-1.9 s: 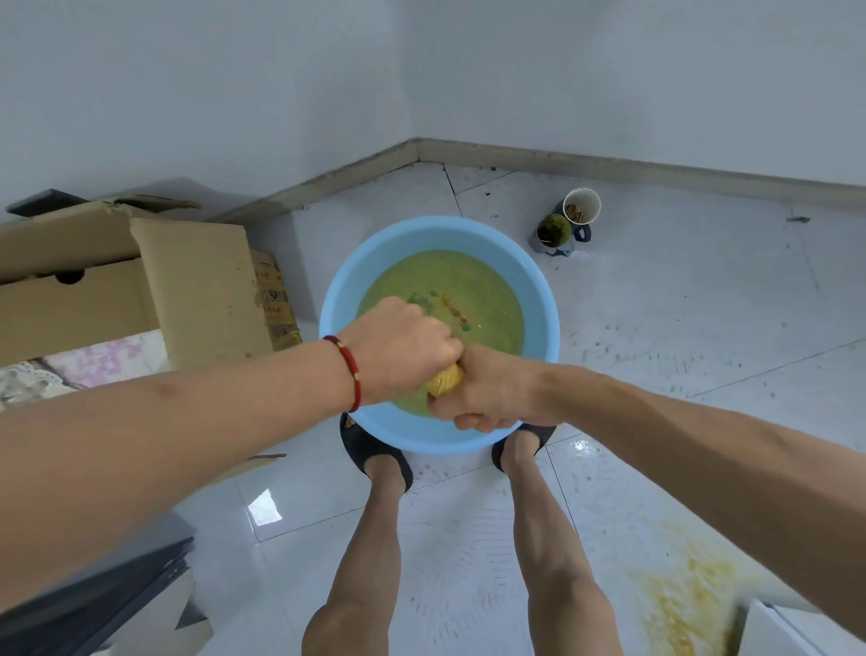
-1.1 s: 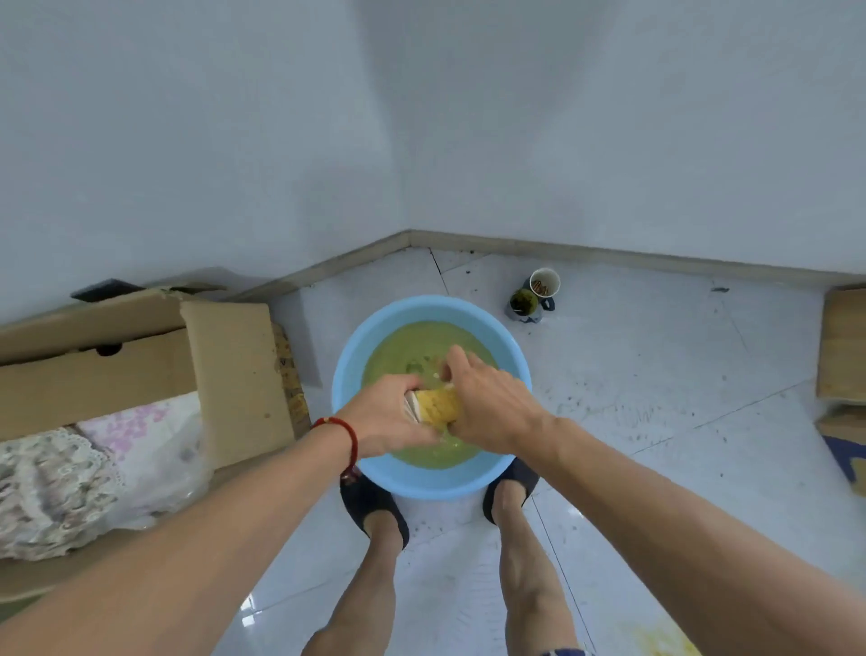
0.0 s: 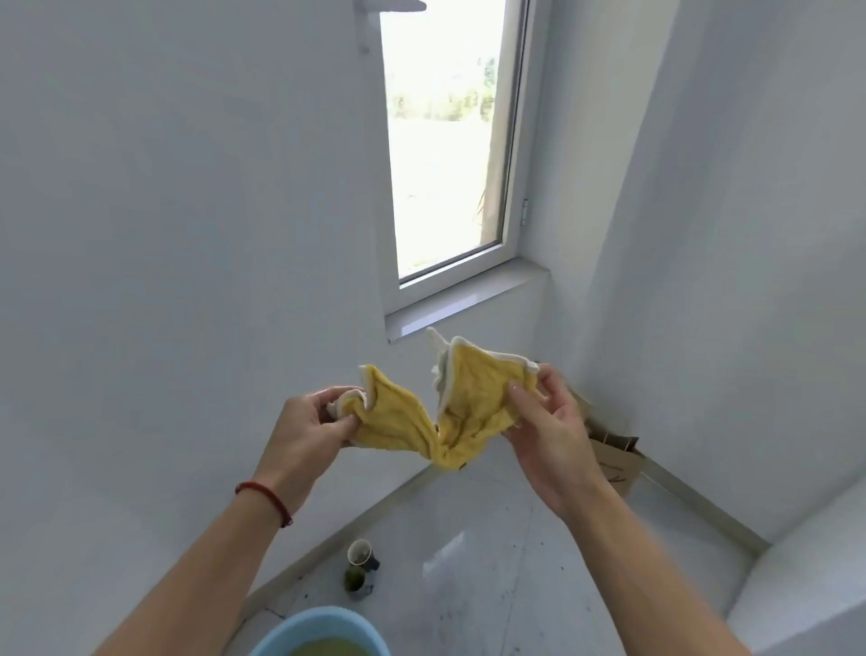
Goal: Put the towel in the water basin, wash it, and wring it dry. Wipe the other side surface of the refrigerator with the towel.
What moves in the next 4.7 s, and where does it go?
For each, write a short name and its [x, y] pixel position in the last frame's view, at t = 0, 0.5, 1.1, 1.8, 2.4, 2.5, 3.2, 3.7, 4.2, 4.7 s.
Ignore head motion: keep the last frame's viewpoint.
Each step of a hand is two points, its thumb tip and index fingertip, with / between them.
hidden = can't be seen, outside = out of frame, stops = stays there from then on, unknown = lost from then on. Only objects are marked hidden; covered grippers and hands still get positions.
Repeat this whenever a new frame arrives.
yellow and grey towel: [444, 419] [705, 419] [808, 380] outside outside outside outside outside outside hidden
left hand: [356, 415]/[372, 399] [721, 339]/[735, 336] [832, 354]/[838, 312] outside outside outside outside outside outside outside
right hand: [507, 383]/[510, 377] [731, 394]/[712, 381] [843, 383]/outside outside outside outside outside outside outside unknown

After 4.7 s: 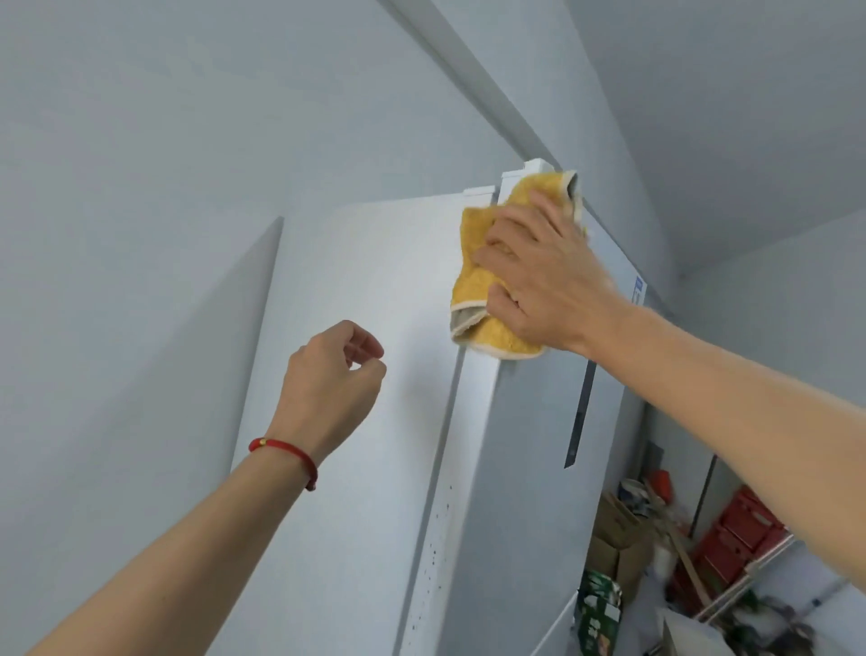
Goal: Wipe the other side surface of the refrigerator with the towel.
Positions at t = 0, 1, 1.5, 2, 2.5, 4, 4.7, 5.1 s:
yellow and grey towel: [507, 264] [439, 579] [440, 517] [457, 452] outside outside outside outside
left hand: [368, 361]/[382, 353] [353, 442]/[356, 423] [301, 535]/[312, 521] [323, 584]/[335, 564] outside/[278, 631] outside outside outside
right hand: [499, 280]/[502, 261] [448, 609]/[453, 593] [432, 517]/[437, 513] [455, 454]/[456, 448] outside outside outside outside

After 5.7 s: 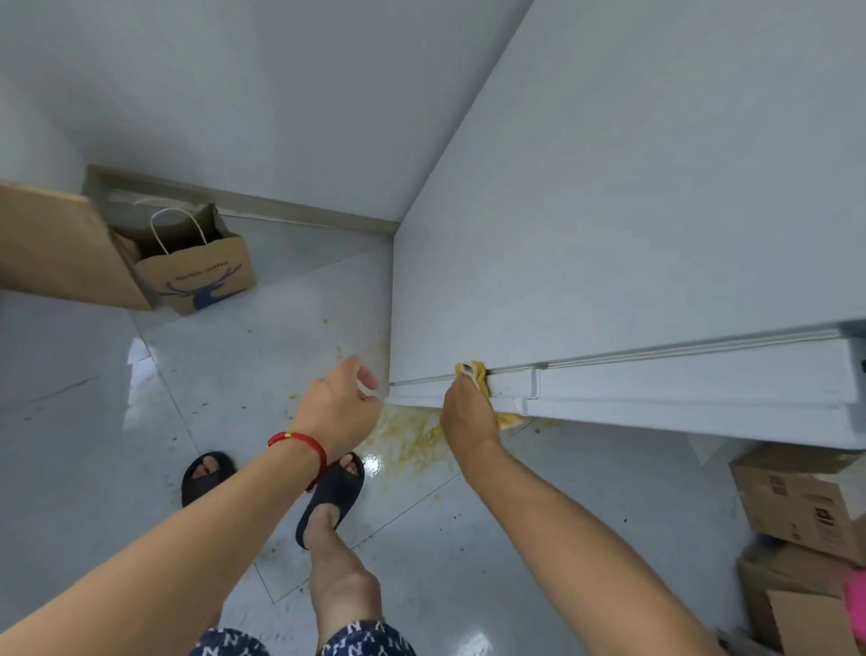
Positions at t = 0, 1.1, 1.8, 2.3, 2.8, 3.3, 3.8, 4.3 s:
yellow and grey towel: [476, 385] [738, 392] [515, 395] [438, 397] [458, 406] [407, 403] [417, 395] [427, 396]
left hand: [364, 396]/[372, 384] [454, 382]/[462, 355] [318, 416]/[326, 398] [325, 411]/[331, 396] [367, 424]/[379, 394] [352, 416]/[357, 399] [341, 422]/[350, 409] [358, 399]/[344, 368]
right hand: [483, 423]/[495, 421] [713, 489]/[649, 414] [490, 415]/[487, 374] [432, 416]/[432, 417] [439, 416]/[437, 391] [395, 420]/[398, 405] [408, 420]/[402, 388] [410, 421]/[406, 385]

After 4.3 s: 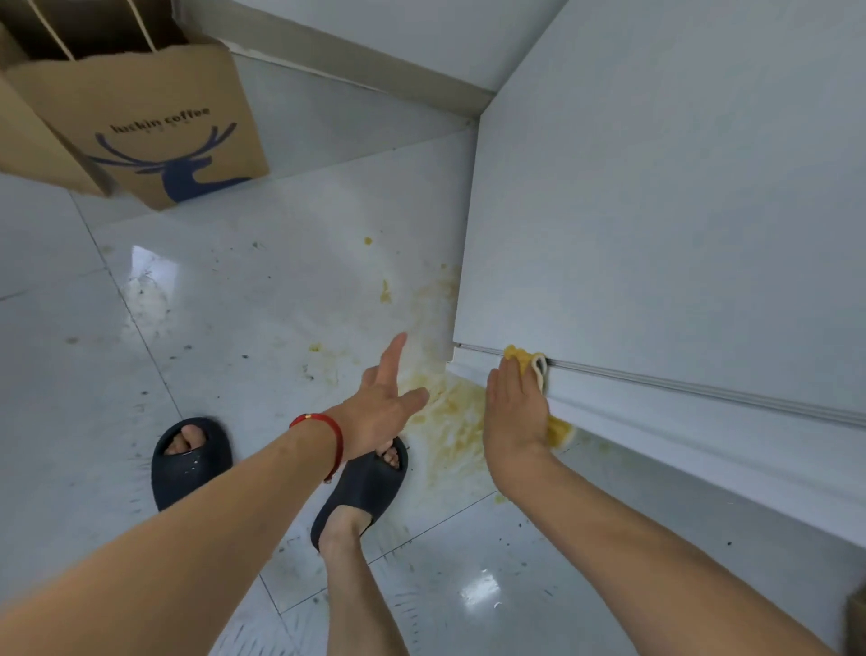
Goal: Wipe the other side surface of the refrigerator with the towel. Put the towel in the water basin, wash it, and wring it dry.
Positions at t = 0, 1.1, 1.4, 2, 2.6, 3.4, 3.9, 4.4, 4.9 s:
yellow and grey towel: [534, 385] [846, 483] hidden hidden hidden hidden outside outside outside
left hand: [426, 387]/[403, 326] [479, 556]/[459, 336] unknown
right hand: [501, 422]/[499, 362] [798, 578]/[761, 460] unknown

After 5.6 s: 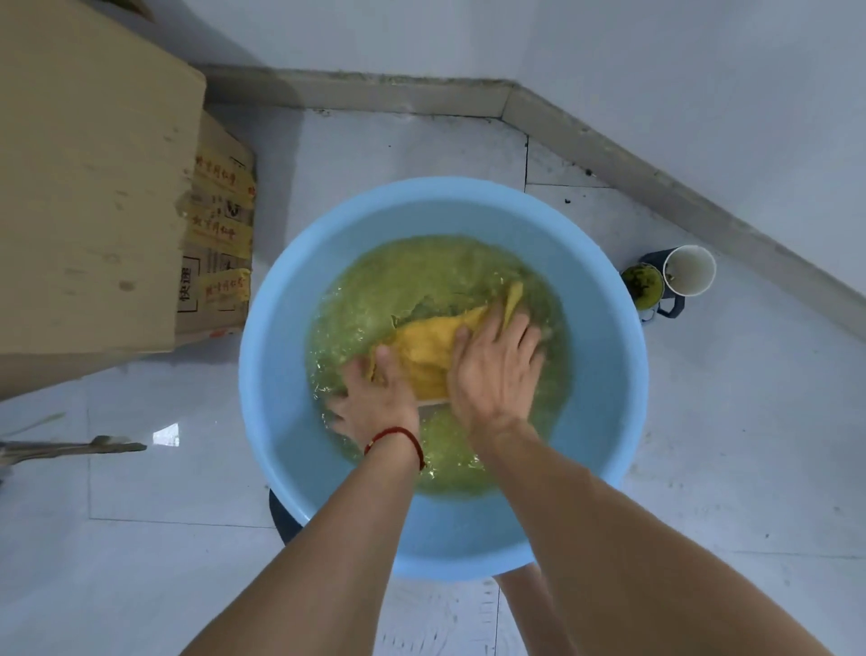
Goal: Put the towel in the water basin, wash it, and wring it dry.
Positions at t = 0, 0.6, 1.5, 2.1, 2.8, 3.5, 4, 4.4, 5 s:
yellow and grey towel: [430, 354] [427, 356] [477, 383] [451, 434] [500, 534] [493, 541] [439, 490] [550, 589] [442, 468]
left hand: [380, 345]/[357, 356] [394, 337]/[370, 350] [492, 379]/[459, 363] [410, 524]/[427, 358] [423, 431]/[495, 403] [440, 515]/[472, 492] [416, 590]/[399, 535] [542, 529]/[521, 475] [409, 481]/[402, 488]
right hand: [473, 331]/[505, 312] [469, 312]/[484, 302] [486, 345]/[485, 334] [517, 480]/[492, 374] outside/[417, 598] [524, 463]/[459, 496] [467, 488]/[478, 437] [641, 495]/[422, 546] [449, 492]/[445, 469]

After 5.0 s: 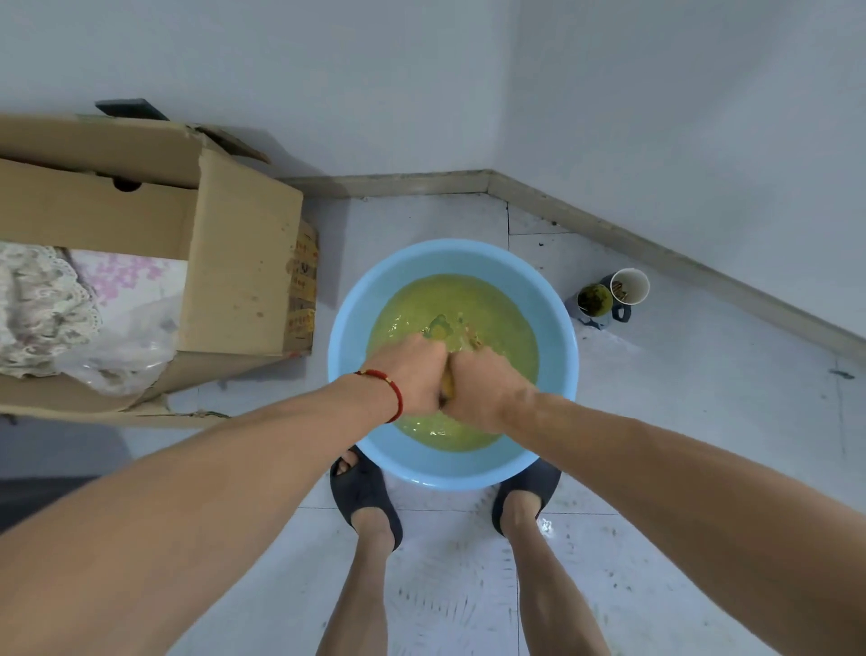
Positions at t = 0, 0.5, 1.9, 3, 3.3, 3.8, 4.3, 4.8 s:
left hand: [430, 388]/[426, 388] [460, 421]/[463, 413] unknown
right hand: [451, 394]/[449, 386] [471, 379]/[462, 361] unknown

